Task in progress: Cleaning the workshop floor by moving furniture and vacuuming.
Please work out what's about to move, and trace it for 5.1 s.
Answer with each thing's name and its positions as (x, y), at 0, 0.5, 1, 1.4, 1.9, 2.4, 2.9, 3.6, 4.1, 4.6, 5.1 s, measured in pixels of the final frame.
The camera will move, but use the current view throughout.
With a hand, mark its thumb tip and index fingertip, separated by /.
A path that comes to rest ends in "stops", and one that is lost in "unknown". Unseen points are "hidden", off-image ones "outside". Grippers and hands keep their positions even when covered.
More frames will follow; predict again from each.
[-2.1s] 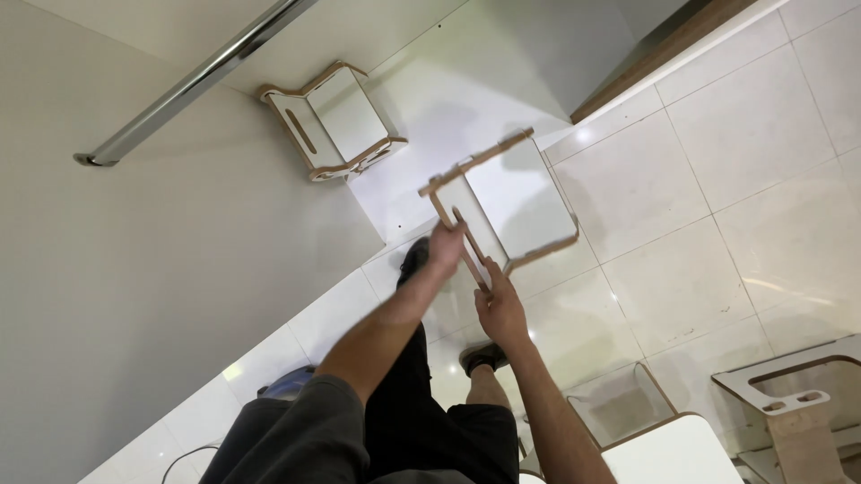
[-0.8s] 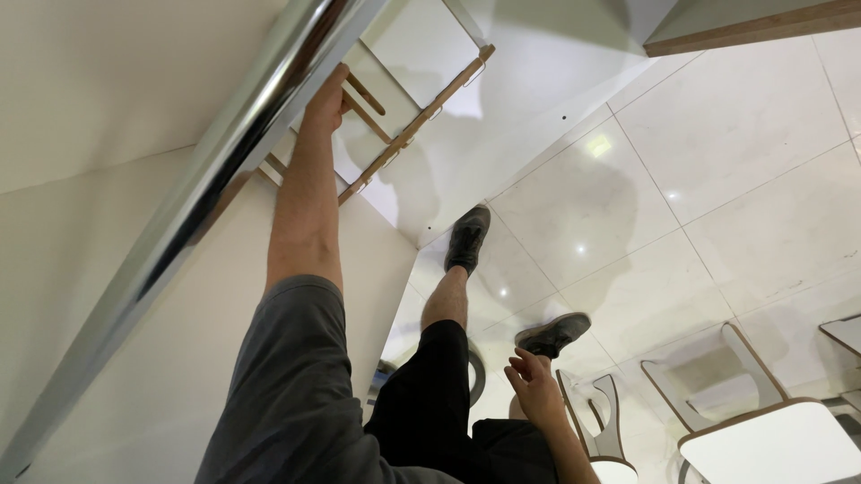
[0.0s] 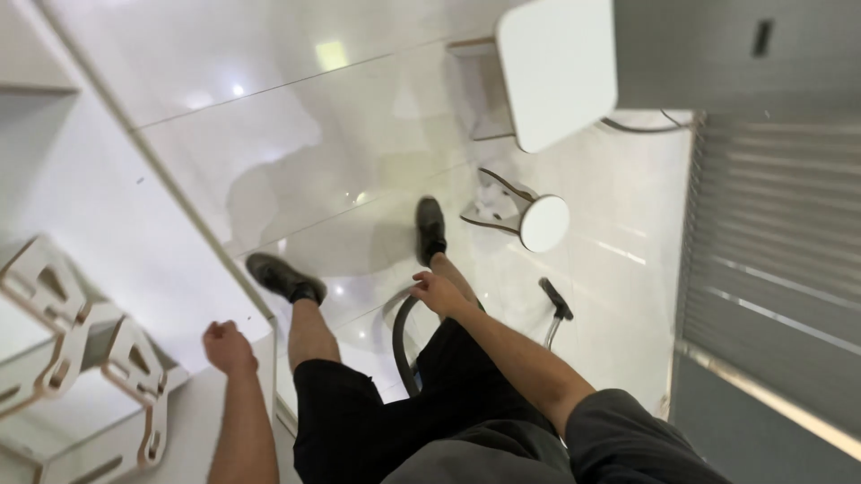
round white stool: (527, 219) (532, 214) (522, 233) (450, 256) (222, 311) (180, 365) (178, 372) stops
small square white table: (552, 73) (552, 73) (552, 73) (552, 73) (552, 73) (552, 73) (552, 73) (552, 73) (535, 66) (530, 68) (360, 192)
left hand: (222, 318)/(205, 323) (464, 269)/(454, 266) (478, 296)/(467, 295) (432, 304)/(412, 303) (201, 365)/(204, 353) (180, 410)/(187, 406) (184, 423)/(188, 417) (299, 303)/(294, 308) (487, 145)/(475, 150) (476, 96)/(453, 105) (292, 280)/(277, 283)
right hand: (410, 289)/(414, 276) (557, 222)/(560, 201) (530, 245)/(529, 236) (476, 246)/(473, 233) (244, 308)/(243, 277) (173, 346)/(157, 335) (176, 345)/(157, 338) (507, 153)/(514, 143) (581, 55)/(594, 51) (577, 57)/(583, 57) (424, 113)/(416, 96)

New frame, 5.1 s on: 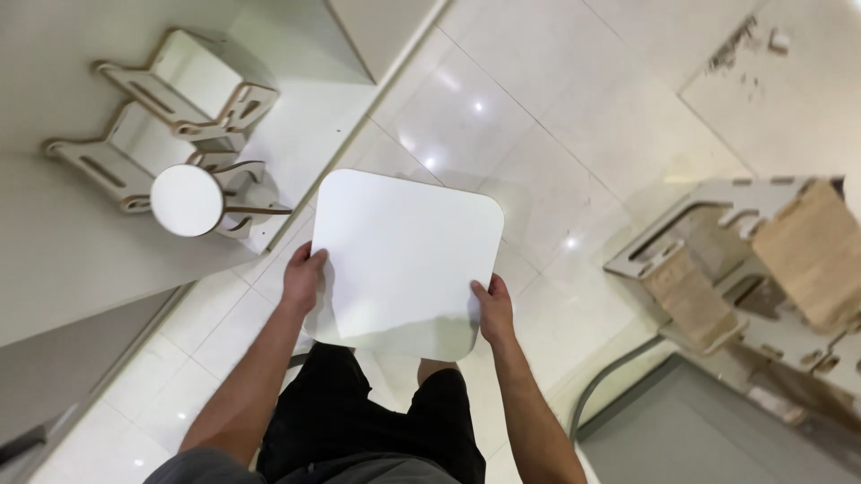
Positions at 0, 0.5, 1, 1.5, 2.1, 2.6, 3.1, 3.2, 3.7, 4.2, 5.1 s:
round white stool: (199, 199) (199, 199) (199, 199) (199, 199) (199, 199) (199, 199) (199, 199) (199, 199) (207, 195) (165, 20) outside
small square white table: (404, 263) (173, 105) outside outside outside outside outside stops
left hand: (326, 248)/(318, 241) (89, 124)/(83, 116) outside (174, 34)/(134, 18) (219, 11)/(206, 13) (258, 19)/(233, 5) (244, 112)/(246, 92) (230, 161)/(230, 161) (201, 216)/(202, 229) (139, 118)/(134, 108) (204, 192)/(211, 201)
right hand: (475, 281)/(483, 273) (251, 97)/(283, 96) outside outside outside outside/(355, 8) outside/(358, 11) (313, 15)/(337, 42) (195, 182)/(221, 176) (197, 11)/(209, 4) outside

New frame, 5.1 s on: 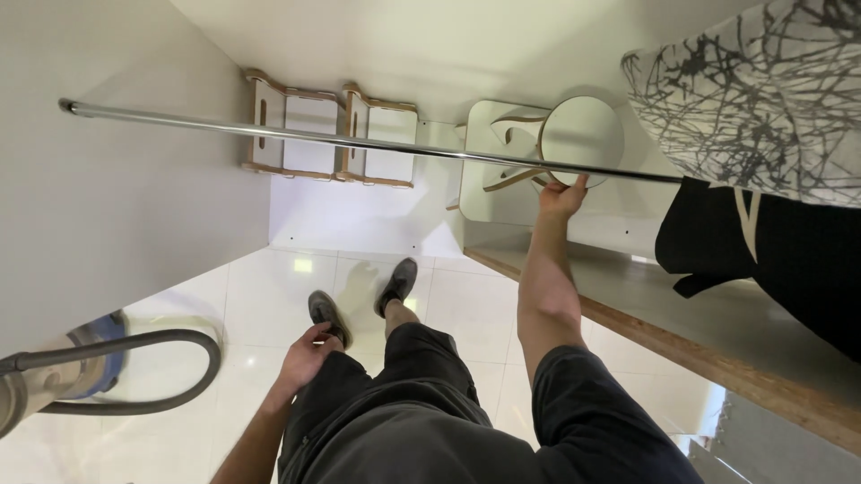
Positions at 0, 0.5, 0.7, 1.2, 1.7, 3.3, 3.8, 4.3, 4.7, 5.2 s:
round white stool: (568, 142) (560, 170) (560, 170) (560, 170) (560, 170) hidden hidden hidden hidden hidden
white sliding wardrobe door: (673, 336) (673, 336) (673, 336) (673, 336) (673, 336) outside outside outside outside outside
left hand: (336, 338)/(327, 324) (335, 350)/(328, 334) (349, 373)/(346, 352) (425, 428)/(417, 381) (603, 402)/(599, 358) (734, 394)/(672, 360) (809, 424)/(722, 376) (800, 402)/(718, 354) (781, 394)/(688, 340) (774, 367)/(714, 308)
right hand: (590, 164)/(587, 172) (476, 254)/(461, 265) (417, 332)/(396, 341) outside/(446, 455) outside/(742, 469) unknown

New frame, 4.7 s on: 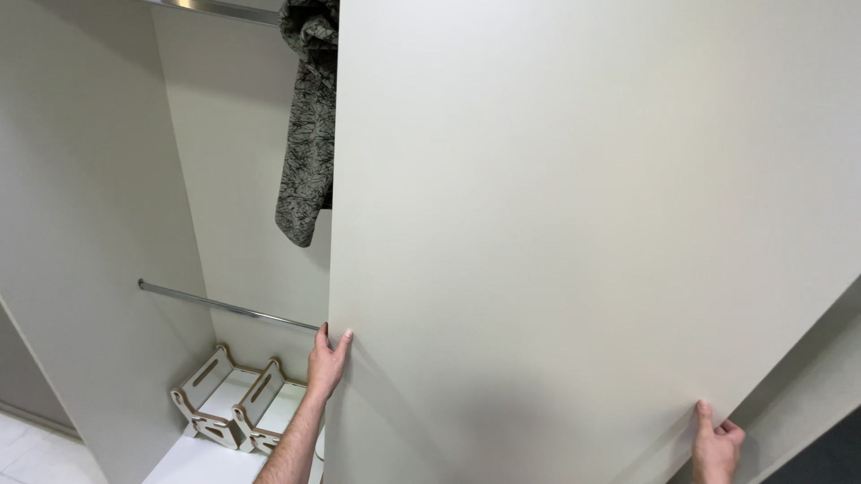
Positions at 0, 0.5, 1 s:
white sliding wardrobe door: (572, 235) (555, 273) (501, 370)
left hand: (348, 332)/(322, 324) (346, 322)/(340, 319) (331, 336)/(330, 334)
right hand: (705, 400)/(723, 424) (738, 401)/(735, 411) (737, 427)/(713, 399)

